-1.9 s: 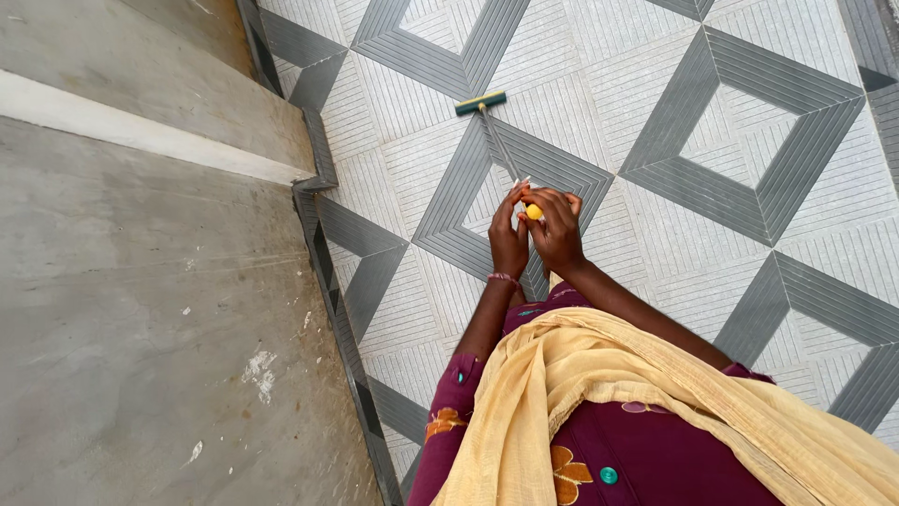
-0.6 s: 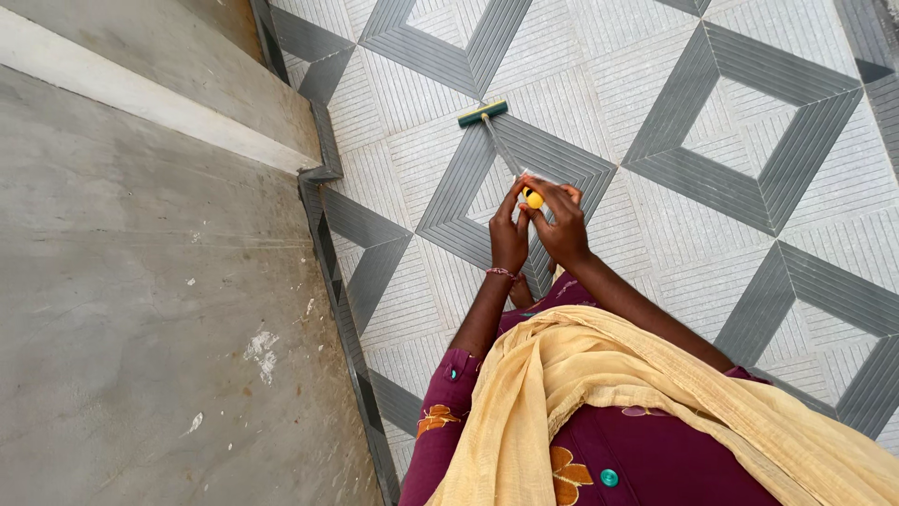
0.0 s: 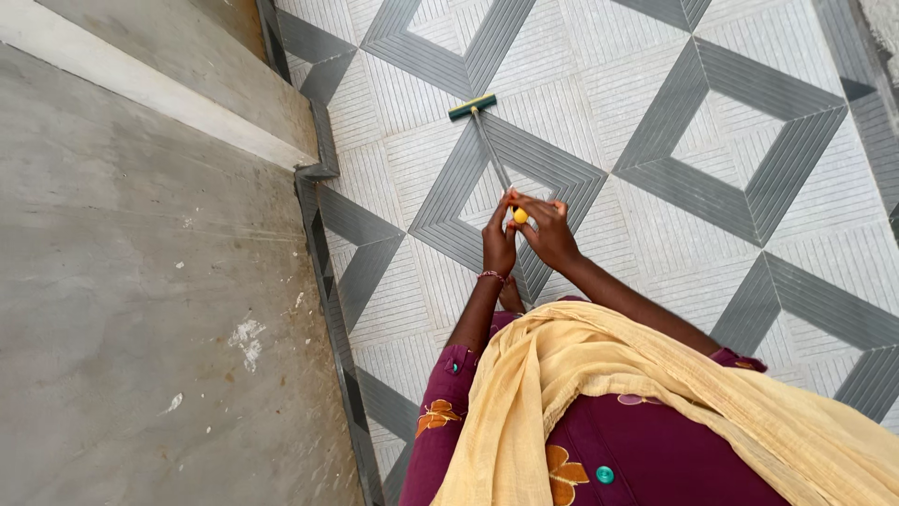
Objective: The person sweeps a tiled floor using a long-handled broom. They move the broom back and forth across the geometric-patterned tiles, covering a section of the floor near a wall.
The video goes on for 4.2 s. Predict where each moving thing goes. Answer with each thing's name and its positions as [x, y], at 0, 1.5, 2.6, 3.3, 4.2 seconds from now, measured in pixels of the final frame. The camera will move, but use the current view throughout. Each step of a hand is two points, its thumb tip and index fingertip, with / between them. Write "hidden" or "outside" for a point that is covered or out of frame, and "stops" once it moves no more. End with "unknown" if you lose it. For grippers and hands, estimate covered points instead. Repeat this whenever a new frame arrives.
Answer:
long-handled broom with green head and yellow grip: [493, 156] [498, 183] [510, 176] [525, 179] [508, 188]
left hand: [515, 217]/[508, 187] [515, 243]/[510, 216] [531, 239]/[529, 213] [545, 240]/[542, 217] [532, 245]/[530, 222]
right hand: [510, 224]/[510, 199] [515, 248]/[517, 228] [528, 244]/[531, 221] [543, 241]/[552, 220] [529, 250]/[535, 236]

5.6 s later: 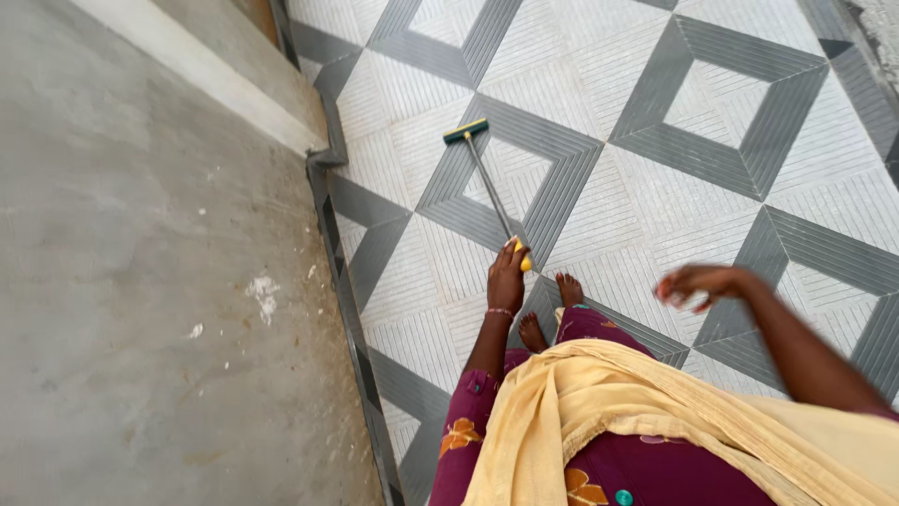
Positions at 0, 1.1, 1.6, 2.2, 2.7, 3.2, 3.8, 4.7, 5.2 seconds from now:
long-handled broom with green head and yellow grip: [492, 190] [518, 205] [506, 191] [497, 170] [503, 183] [508, 204] [508, 200] [515, 215] [502, 224]
left hand: [518, 268]/[528, 250] [556, 275]/[563, 259] [539, 263]/[527, 233] [531, 245]/[521, 214] [536, 253]/[525, 223] [540, 266]/[535, 238] [538, 271]/[535, 243] [552, 263]/[547, 244] [545, 258]/[540, 249]
right hand: [711, 157]/[728, 143] [604, 223]/[604, 209] [536, 265]/[533, 238] [531, 250]/[524, 231] [540, 252]/[530, 235] [543, 273]/[539, 253] [543, 279]/[539, 262] [547, 283]/[546, 266] [536, 286]/[540, 267]

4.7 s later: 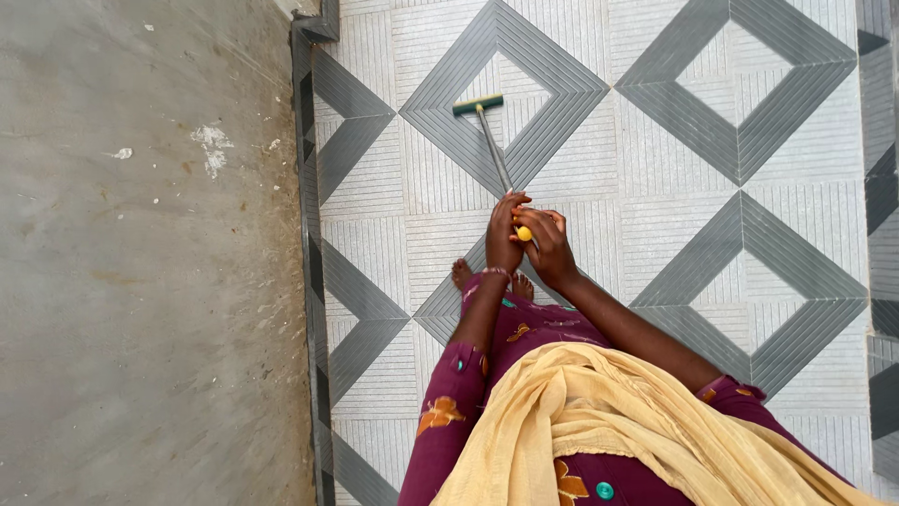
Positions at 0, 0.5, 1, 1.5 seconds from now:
long-handled broom with green head and yellow grip: [497, 160] [482, 166] [451, 158] [424, 161]
left hand: [524, 219]/[524, 198] [518, 212]/[516, 203] [488, 225]/[485, 209] [457, 222]/[456, 210]
right hand: [514, 238]/[517, 219] [502, 236]/[510, 217] [481, 242]/[482, 221] [449, 247]/[444, 226]

